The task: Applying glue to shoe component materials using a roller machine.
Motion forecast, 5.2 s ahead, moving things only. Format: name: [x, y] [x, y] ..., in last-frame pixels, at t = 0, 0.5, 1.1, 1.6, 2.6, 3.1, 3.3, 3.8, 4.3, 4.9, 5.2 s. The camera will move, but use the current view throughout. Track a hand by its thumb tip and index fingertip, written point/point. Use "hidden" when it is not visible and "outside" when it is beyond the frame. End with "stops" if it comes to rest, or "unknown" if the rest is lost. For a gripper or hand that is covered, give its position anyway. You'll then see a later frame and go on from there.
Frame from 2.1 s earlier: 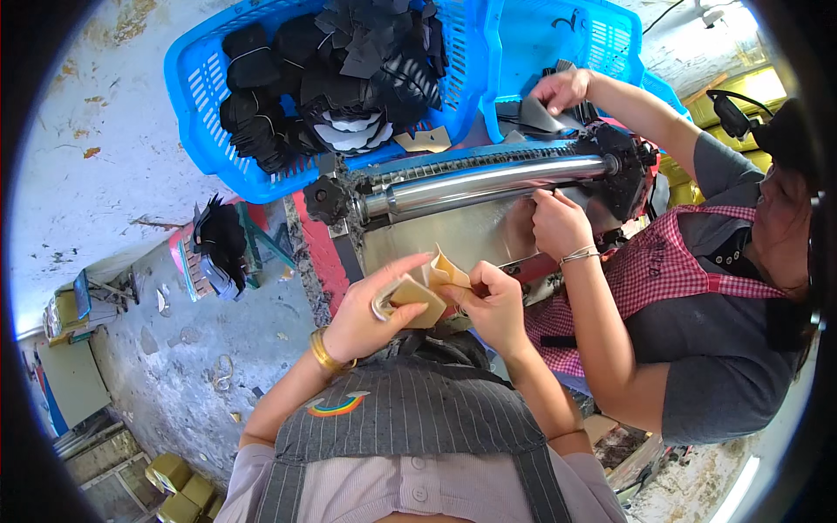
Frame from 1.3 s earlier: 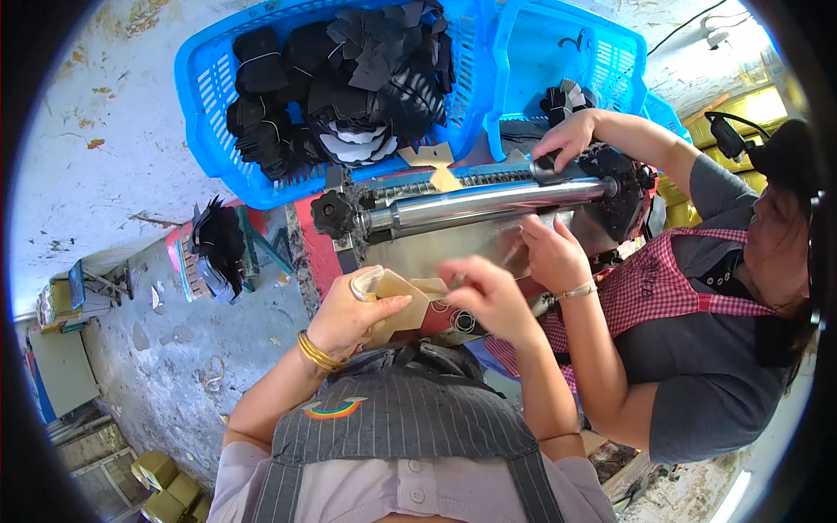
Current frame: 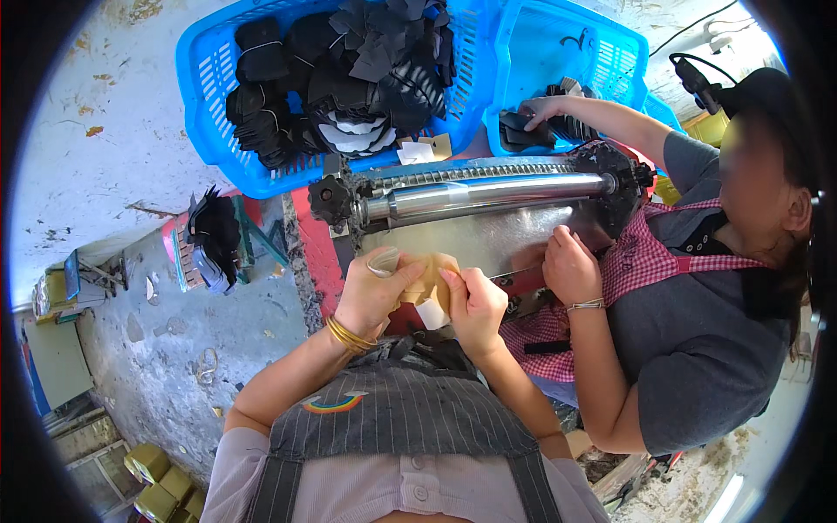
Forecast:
stack of tan and white shoe pieces: [392, 272] [380, 263] [366, 240] [409, 275] [399, 259] [398, 258] [404, 257] [397, 257] [401, 254] [405, 261] [406, 283]
tan notched shoe piece: [437, 288] [439, 157] hidden hidden hidden hidden hidden hidden hidden hidden hidden
tan notched shoe piece: hidden [422, 282] [426, 159] hidden hidden hidden hidden hidden hidden hidden hidden
tan notched shoe piece: hidden hidden [439, 242] [424, 146] hidden hidden hidden hidden hidden hidden hidden
tan notched shoe piece: hidden hidden hidden hidden hidden [450, 271] [450, 222] hidden hidden hidden hidden
tan notched shoe piece: hidden hidden hidden hidden hidden hidden hidden [448, 244] [432, 141] hidden hidden
left hand: [419, 269]/[417, 265] [409, 262]/[402, 253] [398, 247]/[393, 231] [399, 226]/[437, 251] [397, 254]/[390, 241] [397, 254]/[392, 238] [396, 251]/[392, 237] [394, 248]/[387, 237] [399, 257]/[400, 243] [432, 274]/[420, 231] [418, 276]/[416, 255]
right hand: [450, 267]/[461, 278] [442, 263]/[441, 268] [448, 246]/[447, 256] [417, 277]/[420, 241] [459, 227]/[461, 236] [451, 257]/[456, 266] [459, 226]/[462, 229] [460, 231]/[456, 237] [465, 211]/[463, 219] [416, 287]/[420, 282] [426, 288]/[428, 287]

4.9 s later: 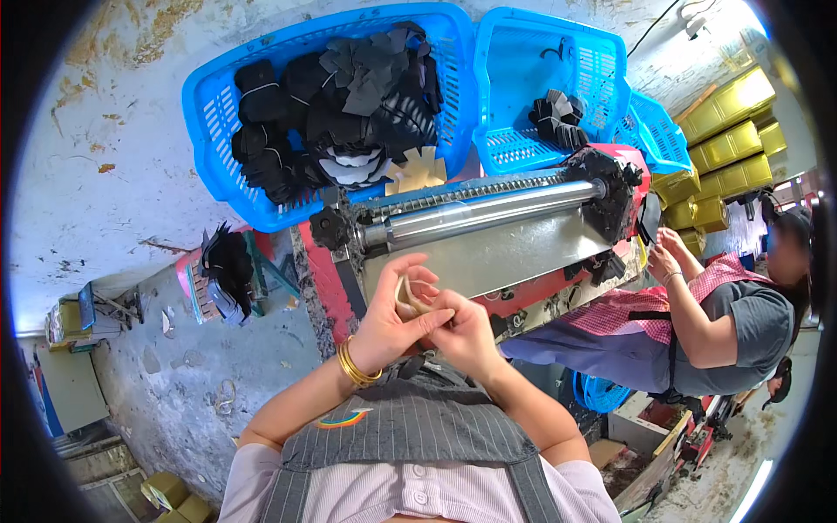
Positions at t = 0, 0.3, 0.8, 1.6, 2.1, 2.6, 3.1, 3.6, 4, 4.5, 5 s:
stack of tan and white shoe pieces: [411, 298] [413, 320] [406, 338] [402, 330] [411, 310] [409, 301] [399, 309] [398, 302] hidden hidden hidden
tan notched shoe piece: hidden hidden hidden hidden [436, 300] [432, 221] hidden hidden hidden hidden hidden
tan notched shoe piece: hidden hidden hidden hidden hidden hidden hidden [448, 283] [428, 186] hidden hidden
tan notched shoe piece: hidden hidden hidden hidden hidden hidden hidden hidden [408, 284] [434, 301] [454, 272]
left hand: [439, 310]/[423, 266] [424, 313]/[421, 291] [421, 335]/[419, 322] [415, 305]/[402, 299] [423, 301]/[422, 282] [405, 290]/[402, 275] [402, 301]/[399, 289] [403, 292]/[403, 281] [408, 308]/[410, 298] [429, 317]/[423, 293] [351, 333]/[352, 333]
right hand: [424, 322]/[428, 317] [434, 324]/[436, 322] [439, 320]/[452, 323] [464, 268]/[463, 269] [442, 303]/[447, 303] [451, 278]/[448, 275] [460, 285]/[467, 294] [463, 276]/[460, 278] [458, 286]/[446, 291] [456, 300]/[460, 307] [466, 266]/[467, 271]

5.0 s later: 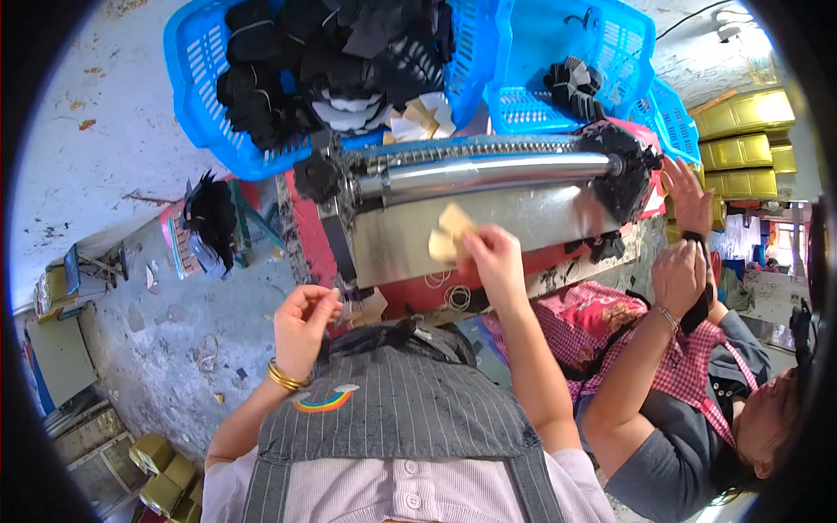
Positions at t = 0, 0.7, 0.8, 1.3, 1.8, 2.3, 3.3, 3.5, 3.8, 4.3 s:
stack of tan shoe pieces: [369, 307] [362, 313] [362, 309] [387, 335] [384, 321] [392, 281] [394, 289] [390, 279] [382, 291] [390, 290]
tan notched shoe piece: hidden hidden hidden [427, 312] [452, 252] hidden hidden hidden hidden hidden
tan notched shoe piece: hidden hidden hidden hidden hidden hidden [443, 218] [429, 148] hidden hidden
left hand: [335, 296]/[336, 295] [359, 312]/[353, 297] [361, 312]/[350, 294] [408, 323]/[419, 301] [400, 286]/[414, 262] [417, 247]/[413, 234] [415, 264]/[420, 248] [414, 256]/[419, 238] [385, 238]/[414, 241] [420, 247]/[417, 239]
right hand: [466, 229]/[466, 234] [371, 309]/[381, 299] [374, 310]/[383, 296] [434, 321]/[438, 306] [463, 249]/[467, 262] [433, 263]/[441, 269] [454, 217]/[458, 226] [429, 249]/[436, 238] [463, 257]/[466, 245] [442, 251]/[445, 253]

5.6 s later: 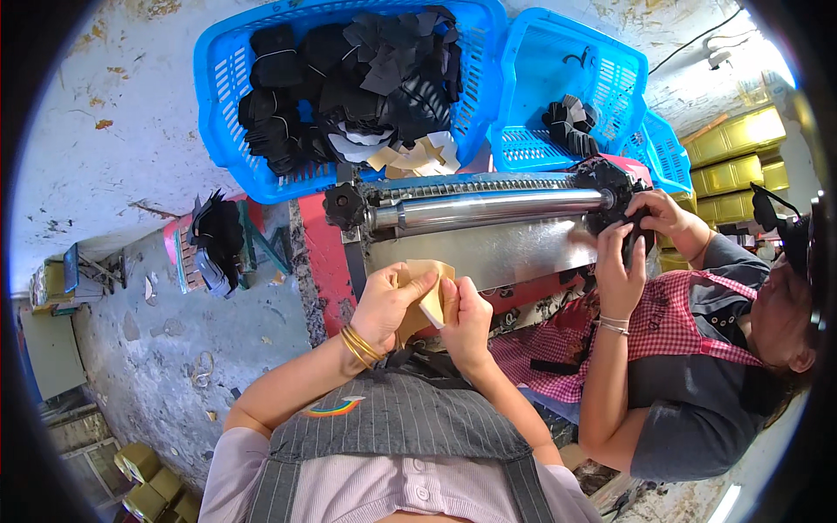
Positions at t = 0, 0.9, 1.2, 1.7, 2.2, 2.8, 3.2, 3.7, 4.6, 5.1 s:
stack of tan shoe pieces: [411, 311] [404, 317] [415, 312] [406, 316] [401, 322] [408, 315] [417, 297] [409, 301] [412, 296] [381, 326]
tan notched shoe piece: hidden [440, 290] [457, 235] hidden hidden hidden hidden hidden hidden hidden
tan notched shoe piece: hidden hidden hidden [438, 291] [464, 279] [426, 167] hidden hidden hidden hidden
tan notched shoe piece: hidden hidden hidden hidden hidden [447, 275] [442, 190] hidden hidden hidden
left hand: [432, 273]/[432, 272] [424, 290]/[421, 278] [431, 289]/[426, 279] [431, 285]/[429, 282] [411, 286]/[412, 292] [422, 299]/[420, 286] [425, 282]/[415, 276] [428, 280]/[418, 272] [434, 276]/[426, 270] [400, 308]/[393, 296]
right hand: [448, 280]/[454, 292] [459, 272]/[457, 287] [465, 237]/[464, 255] [449, 288]/[452, 302] [475, 280]/[471, 294] [465, 278]/[463, 290] [459, 260]/[455, 273] [469, 254]/[460, 265] [446, 282]/[448, 292] [467, 266]/[464, 279]

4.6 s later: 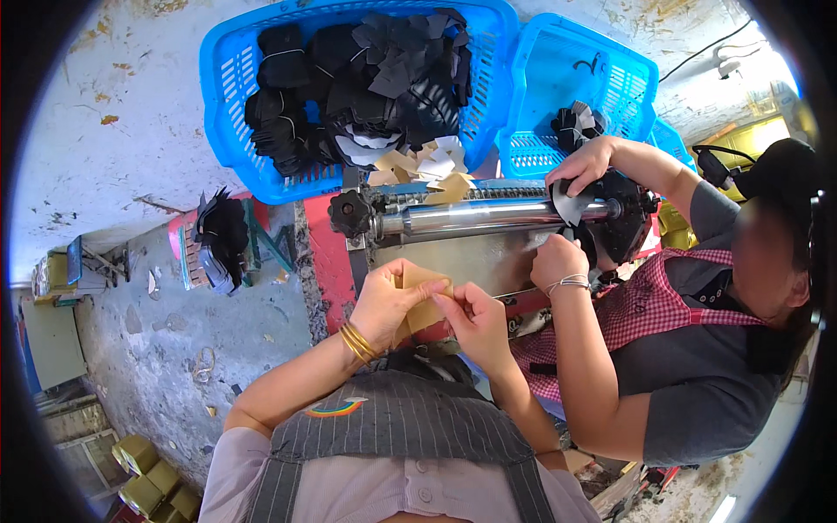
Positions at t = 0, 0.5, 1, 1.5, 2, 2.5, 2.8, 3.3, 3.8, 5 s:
stack of tan shoe pieces: [416, 303] [384, 332] [348, 339] [349, 338] [348, 334] [394, 327] [421, 304] [406, 315] [421, 293] [417, 325]
tan notched shoe piece: hidden hidden hidden hidden hidden [469, 281] [454, 194] hidden hidden hidden
tan notched shoe piece: hidden hidden hidden hidden hidden hidden hidden [472, 273] [454, 178] hidden
left hand: [439, 284]/[431, 278] [404, 315]/[398, 303] [364, 320]/[363, 320] [361, 318]/[361, 316] [370, 320]/[366, 320] [415, 303]/[417, 283] [438, 288]/[431, 273] [419, 287]/[425, 271] [434, 279]/[426, 267] [439, 282]/[439, 283]
right hand: [451, 290]/[452, 301] [472, 274]/[468, 287] [376, 329]/[379, 328] [372, 323]/[383, 329] [387, 341]/[393, 345] [477, 284]/[470, 296] [467, 265]/[460, 278] [481, 270]/[472, 282] [455, 261]/[456, 257] [455, 287]/[463, 302]

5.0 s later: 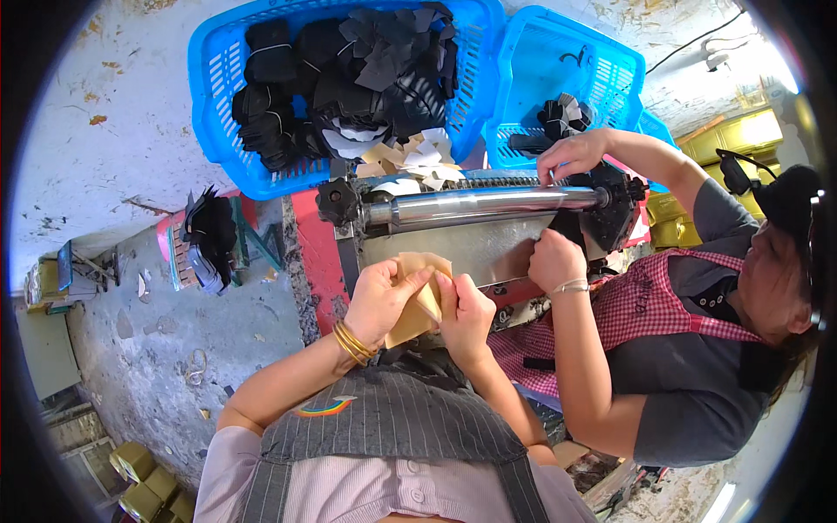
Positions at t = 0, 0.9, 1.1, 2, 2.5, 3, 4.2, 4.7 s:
stack of tan shoe pieces: [408, 314] [413, 312] [396, 300] [407, 329] [392, 329] [397, 337] hidden hidden
tan notched shoe piece: hidden [451, 241] [440, 175] hidden hidden hidden hidden hidden
tan notched shoe piece: hidden hidden hidden [435, 283] [443, 172] hidden hidden hidden
tan notched shoe piece: hidden hidden hidden hidden [436, 302] [454, 231] hidden hidden
left hand: [429, 269]/[430, 271] [426, 294]/[424, 279] [421, 280]/[418, 275] [417, 289]/[410, 295] [423, 290]/[424, 279] [414, 322]/[411, 309] [382, 349]/[380, 335] [403, 339]/[421, 318]
right hand: [445, 274]/[454, 289] [464, 238]/[461, 252] [442, 277]/[446, 281] [451, 285]/[455, 295] [440, 294]/[444, 306] [462, 241]/[457, 256] [385, 354]/[396, 348] [422, 338]/[426, 335]

